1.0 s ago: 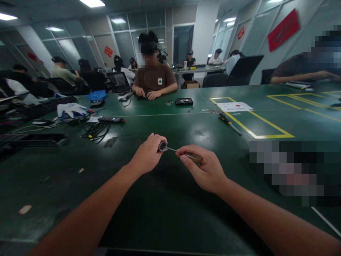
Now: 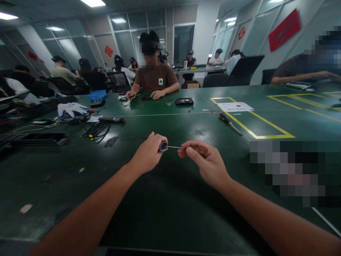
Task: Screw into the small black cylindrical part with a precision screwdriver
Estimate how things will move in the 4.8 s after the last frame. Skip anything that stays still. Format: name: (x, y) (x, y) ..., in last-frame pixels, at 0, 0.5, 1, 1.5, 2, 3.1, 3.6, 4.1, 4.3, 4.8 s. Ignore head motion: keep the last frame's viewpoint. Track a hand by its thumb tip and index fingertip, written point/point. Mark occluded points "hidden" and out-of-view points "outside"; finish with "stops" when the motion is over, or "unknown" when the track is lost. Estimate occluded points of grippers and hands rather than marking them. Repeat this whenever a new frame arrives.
precision screwdriver: (187, 149) (187, 152) (187, 149) (187, 149) (180, 156) (182, 154) (186, 143) (187, 152) stops
left hand: (163, 147)/(166, 145) (162, 148)/(167, 146) (161, 148)/(166, 146) (161, 147)/(166, 145) (159, 145)/(164, 144) (162, 146)/(166, 145) (163, 144)/(164, 140) (165, 145)/(167, 138) stops
right hand: (186, 149)/(182, 147) (183, 152)/(180, 151) (188, 147)/(184, 146) (185, 149)/(181, 147) (179, 156)/(170, 153) (180, 155)/(173, 153) (185, 150)/(186, 147) (184, 154)/(179, 149) stops

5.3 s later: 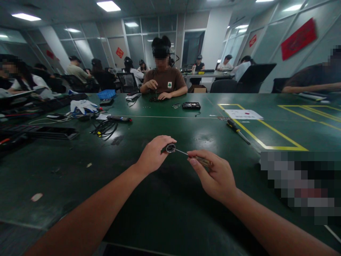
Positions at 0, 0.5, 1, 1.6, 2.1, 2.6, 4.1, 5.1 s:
right hand: (191, 159)/(187, 155) (192, 159)/(188, 154) (192, 159)/(186, 155) (195, 152)/(192, 148) (191, 158)/(186, 152) (192, 155)/(187, 150) (192, 159)/(186, 155) (190, 161)/(184, 157)

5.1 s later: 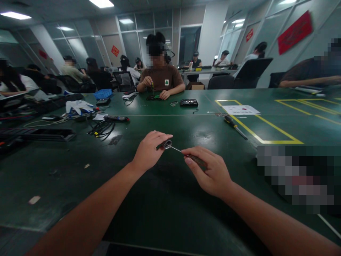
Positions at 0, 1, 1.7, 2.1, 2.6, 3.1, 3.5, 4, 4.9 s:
left hand: (166, 144)/(173, 137) (171, 155)/(170, 148) (168, 153)/(169, 148) (167, 151)/(168, 150) stops
right hand: (187, 159)/(181, 154) (188, 154)/(184, 151) (190, 146)/(187, 148) (190, 147)/(187, 147) (189, 148)/(186, 149) stops

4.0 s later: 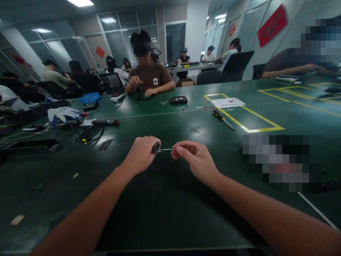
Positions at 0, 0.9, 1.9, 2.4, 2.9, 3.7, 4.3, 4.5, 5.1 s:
left hand: (157, 148)/(158, 148) (157, 148)/(158, 148) (159, 150)/(159, 148) (160, 152)/(159, 147) (158, 149)/(159, 144) (158, 149)/(159, 145) (151, 144)/(159, 141) (151, 146)/(159, 143) (150, 150)/(157, 146)
right hand: (175, 147)/(173, 148) (176, 147)/(174, 147) (176, 147)/(173, 146) (177, 144)/(177, 144) (184, 139)/(184, 141) (179, 145)/(178, 144) (182, 140)/(183, 141) (178, 141)/(181, 143) (176, 141)/(177, 142)

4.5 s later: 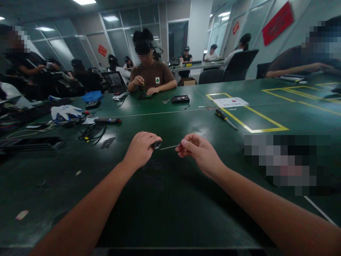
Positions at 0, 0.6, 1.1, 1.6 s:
small black cylindrical part: (156, 145) (156, 146) (167, 169) (163, 157)
precision screwdriver: (179, 145) (182, 142) (189, 138) (188, 138)
left hand: (153, 144)/(161, 141) (152, 148)/(159, 145) (169, 172)/(173, 162) (170, 160)/(166, 158)
right hand: (181, 140)/(183, 142) (179, 140)/(179, 141) (189, 132)/(188, 137) (188, 132)/(187, 137)

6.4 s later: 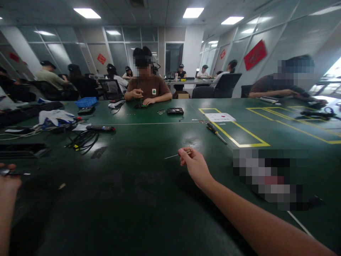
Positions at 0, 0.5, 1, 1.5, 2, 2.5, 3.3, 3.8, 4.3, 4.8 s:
small black cylindrical part: hidden hidden (57, 148) (160, 156) (161, 160) (160, 160) (159, 160) (161, 161) (161, 164) (159, 163)
precision screwdriver: (179, 154) (179, 155) (182, 150) (189, 160) (182, 161) (181, 160) (179, 161) (180, 157) (180, 159) (177, 155)
right hand: (179, 149)/(178, 153) (179, 149)/(178, 153) (186, 143)/(183, 150) (192, 148)/(189, 156) (180, 160)/(179, 162) (177, 161)/(176, 164) (176, 160)/(175, 162) (175, 158)/(179, 154) (176, 158)/(173, 158) (183, 146)/(178, 153)

